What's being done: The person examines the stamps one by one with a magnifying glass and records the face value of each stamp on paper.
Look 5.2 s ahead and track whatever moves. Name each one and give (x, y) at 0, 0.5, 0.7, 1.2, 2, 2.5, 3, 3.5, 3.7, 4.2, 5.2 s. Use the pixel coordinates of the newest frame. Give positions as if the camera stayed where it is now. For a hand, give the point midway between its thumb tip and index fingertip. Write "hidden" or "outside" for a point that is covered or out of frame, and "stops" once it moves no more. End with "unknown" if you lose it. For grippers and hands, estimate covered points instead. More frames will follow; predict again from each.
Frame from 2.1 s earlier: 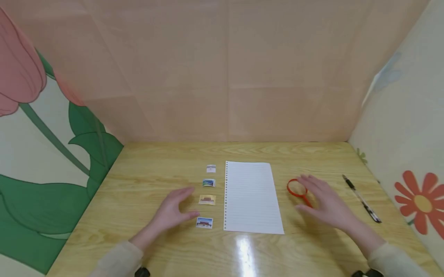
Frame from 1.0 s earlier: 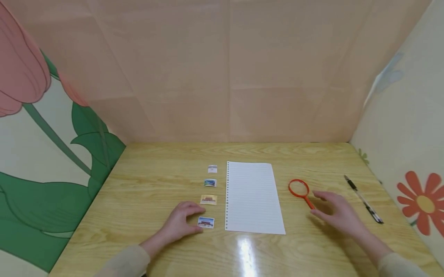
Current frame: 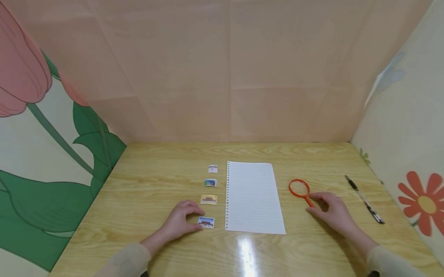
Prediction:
red magnifying glass: (302, 192) (303, 192) (303, 192) (303, 194) (294, 195) (266, 200) (241, 207) (221, 215) (215, 217) (211, 218) (210, 218)
right hand: (318, 202) (318, 201) (318, 200) (319, 199) (312, 200) (282, 204) (257, 211) (237, 216) (232, 218) (227, 219) (226, 219)

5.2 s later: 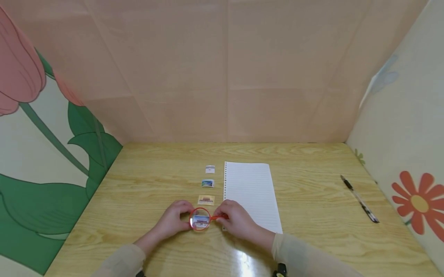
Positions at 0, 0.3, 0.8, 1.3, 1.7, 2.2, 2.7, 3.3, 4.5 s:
red magnifying glass: (207, 219) (208, 219) (208, 219) (241, 204) (275, 193) (296, 191) (305, 188) stops
right hand: (224, 219) (224, 220) (224, 220) (257, 208) (291, 199) (313, 196) (321, 193) (322, 191) (352, 183)

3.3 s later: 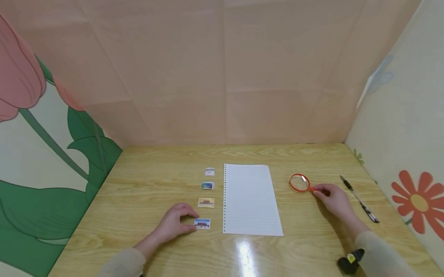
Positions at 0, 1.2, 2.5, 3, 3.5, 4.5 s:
black and clear pen: (359, 199) (359, 199) (359, 198) (358, 197) (348, 194) (305, 190)
left hand: (206, 223) (206, 224) (206, 224) (206, 224) (206, 224) (237, 213)
right hand: (322, 191) (352, 183) (357, 185) (356, 185) (346, 180) (303, 178)

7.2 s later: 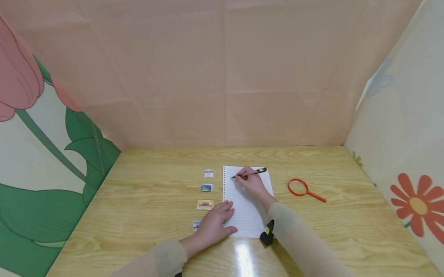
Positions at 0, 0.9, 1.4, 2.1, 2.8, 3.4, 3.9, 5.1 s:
right hand: (245, 177) (244, 183) (248, 179) (246, 181) (248, 183) (247, 180) (249, 179) (252, 184)

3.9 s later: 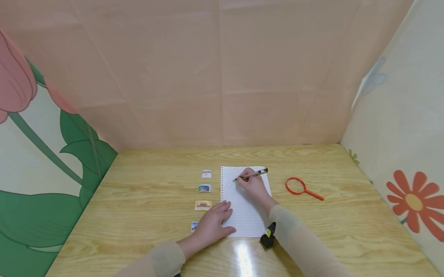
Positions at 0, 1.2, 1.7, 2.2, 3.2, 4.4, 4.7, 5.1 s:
black and clear pen: (250, 175) (253, 179) (255, 175) (253, 175) (259, 175) stops
right hand: (247, 179) (250, 184) (252, 179) (250, 179) (254, 179) stops

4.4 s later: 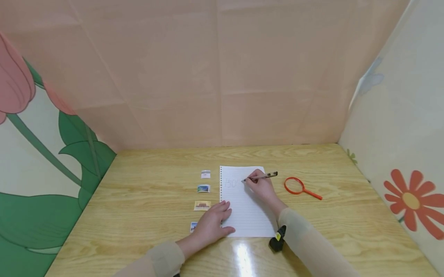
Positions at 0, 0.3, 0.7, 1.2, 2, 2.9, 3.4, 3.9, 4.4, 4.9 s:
black and clear pen: (259, 177) (259, 177) (257, 178) (260, 179) (257, 179) (259, 179) (271, 181) (280, 194) (294, 196) (312, 197)
right hand: (256, 180) (255, 181) (253, 181) (256, 183) (253, 183) (254, 182) (263, 180) (276, 185) (292, 185) (313, 182)

